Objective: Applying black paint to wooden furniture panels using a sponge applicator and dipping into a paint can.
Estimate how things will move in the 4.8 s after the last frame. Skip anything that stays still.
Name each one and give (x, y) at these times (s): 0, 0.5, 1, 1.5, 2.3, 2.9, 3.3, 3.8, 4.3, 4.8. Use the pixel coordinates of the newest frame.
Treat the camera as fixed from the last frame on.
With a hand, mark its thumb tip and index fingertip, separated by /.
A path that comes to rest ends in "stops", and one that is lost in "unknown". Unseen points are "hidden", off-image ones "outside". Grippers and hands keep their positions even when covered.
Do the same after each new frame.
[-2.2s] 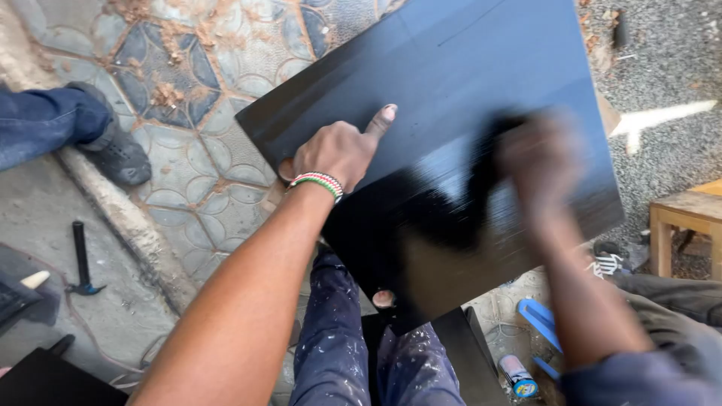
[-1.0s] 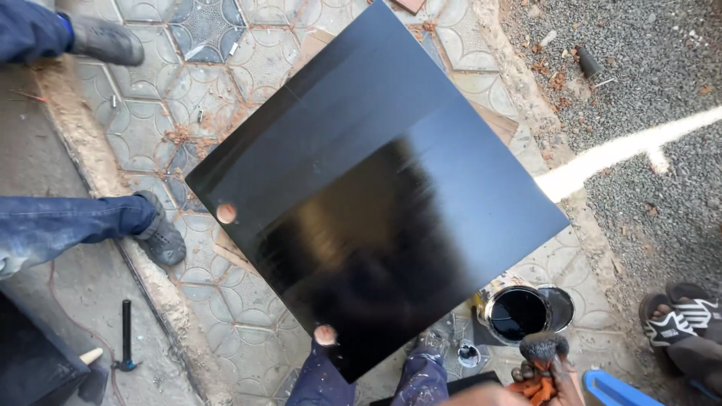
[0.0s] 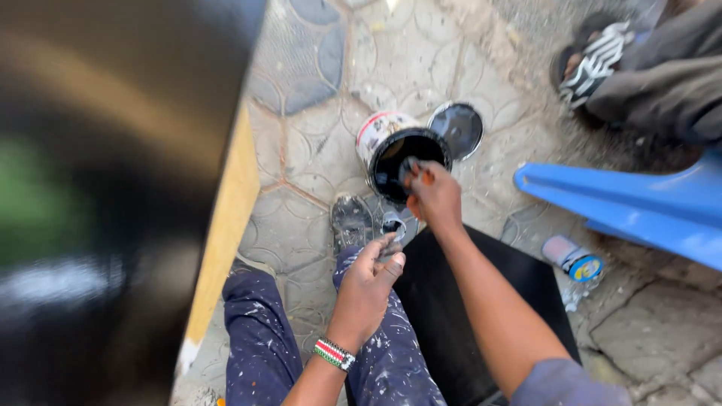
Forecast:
paint-soaked orange sponge applicator: (413, 175) (405, 154) (407, 168) (402, 185) (336, 265) outside outside outside outside outside
left hand: (400, 256)/(397, 235) (366, 258)/(351, 226) (379, 240)/(365, 210) (378, 241)/(367, 211) unknown
right hand: (413, 181)/(411, 177) (405, 157)/(400, 160) (416, 165)/(417, 162) (406, 169)/(398, 171) (297, 216)/(275, 200) outside outside outside outside outside

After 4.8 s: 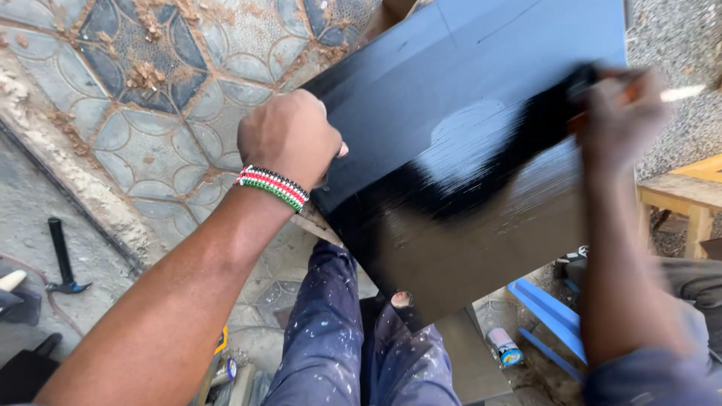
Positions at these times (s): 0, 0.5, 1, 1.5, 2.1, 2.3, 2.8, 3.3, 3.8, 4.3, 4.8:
paint-soaked orange sponge applicator: (589, 88) (630, 60) (437, 148) (306, 208) (380, 147) (320, 226) (547, 304) (495, 239) (485, 237) (483, 247) (488, 240)
left hand: (320, 117)/(317, 137) (343, 148)/(309, 137) (343, 146)/(313, 135) (321, 112)/(320, 131) (343, 99)/(298, 131) (377, 119)/(341, 188) (538, 354)/(542, 345) (509, 314)/(502, 286) (498, 301)/(490, 277) (495, 298)/(485, 276) (493, 297)/(483, 275)
right hand: (597, 94)/(602, 95) (626, 67)/(627, 59) (460, 148)/(448, 151) (320, 215)/(321, 216) (388, 154)/(380, 145) (315, 226)/(323, 224) (555, 298)/(552, 292) (492, 239)/(492, 244) (483, 239)/(479, 237) (488, 250)/(492, 250) (489, 241)/(488, 245)

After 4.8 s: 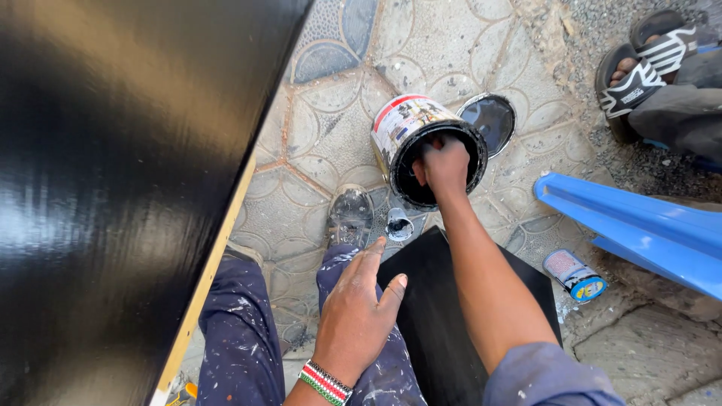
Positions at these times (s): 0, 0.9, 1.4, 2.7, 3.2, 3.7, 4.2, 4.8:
paint-soaked orange sponge applicator: (426, 153) (424, 177) (442, 195) outside outside outside outside outside
left hand: (399, 279)/(382, 239) (402, 283)/(386, 247) (398, 329)/(397, 292) outside outside outside outside outside
right hand: (429, 154)/(430, 161) (423, 166)/(427, 171) (439, 174)/(436, 189) outside outside outside outside unknown

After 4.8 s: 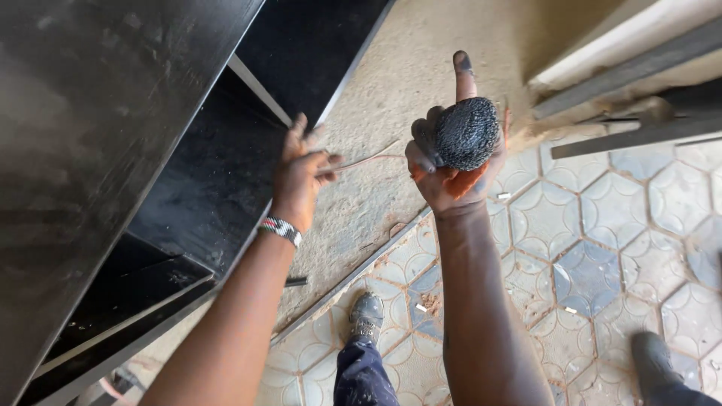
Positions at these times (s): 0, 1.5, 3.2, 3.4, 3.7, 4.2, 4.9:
paint-soaked orange sponge applicator: (466, 138) outside outside outside outside outside outside
left hand: (323, 155)/(303, 119) outside outside outside outside outside outside
right hand: (492, 122)/(456, 88) outside outside outside outside outside outside

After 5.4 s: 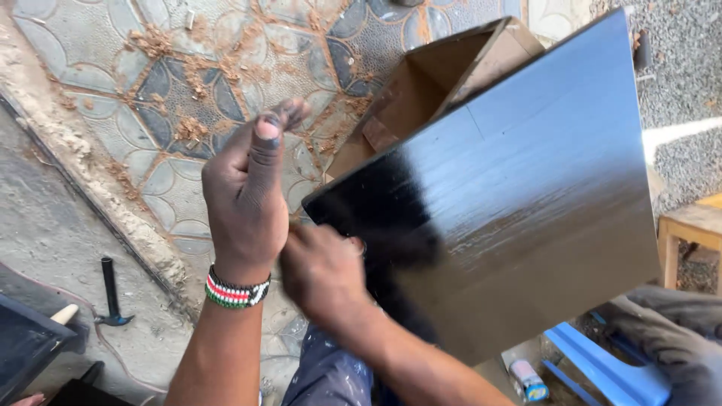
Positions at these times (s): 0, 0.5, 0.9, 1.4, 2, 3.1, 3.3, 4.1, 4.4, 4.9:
paint-soaked orange sponge applicator: (296, 231) (661, 37) (621, 208) (584, 365) (519, 306) (504, 288) (502, 290) (502, 289) (504, 291) (565, 349)
left hand: (266, 126)/(299, 109) (265, 161)/(296, 145) (210, 195)/(247, 169) outside (513, 366)/(510, 347) (498, 331)/(484, 313) (499, 333)/(485, 315) (499, 334)/(487, 319) (498, 334)/(486, 318) outside
right hand: (305, 240)/(306, 244) (662, 38)/(677, 27) (236, 276)/(252, 265) (594, 370)/(596, 363) (520, 311)/(520, 305) (510, 285)/(509, 285) (508, 294)/(508, 287) (504, 283)/(510, 290) (506, 285)/(510, 291) (572, 352)/(565, 356)

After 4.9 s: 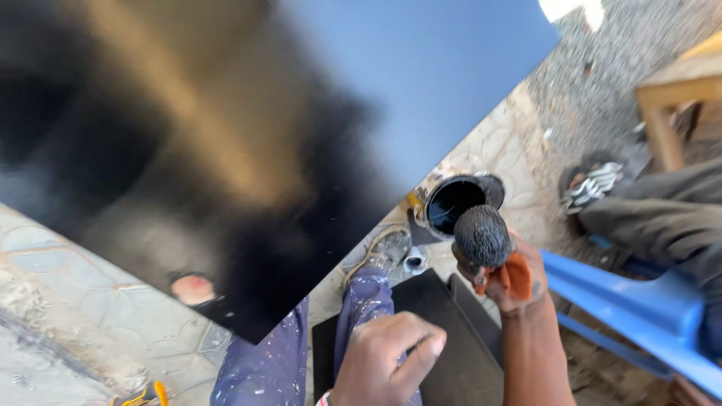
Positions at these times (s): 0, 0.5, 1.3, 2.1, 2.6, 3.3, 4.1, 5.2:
paint-soaked orange sponge applicator: (486, 240) (376, 178) (279, 295) (207, 366) (381, 162) (127, 357) (440, 201) (433, 217)
left hand: (437, 337)/(440, 345) (166, 325)/(188, 288) outside/(33, 253) outside/(5, 211) outside outside (418, 269)/(409, 247) (425, 247)/(414, 233)
right hand: (497, 240)/(491, 251) (392, 197)/(374, 179) (309, 268)/(302, 256) (231, 357)/(232, 351) (406, 198)/(393, 205) (144, 385)/(152, 403) (441, 202)/(443, 207) (437, 218)/(437, 210)

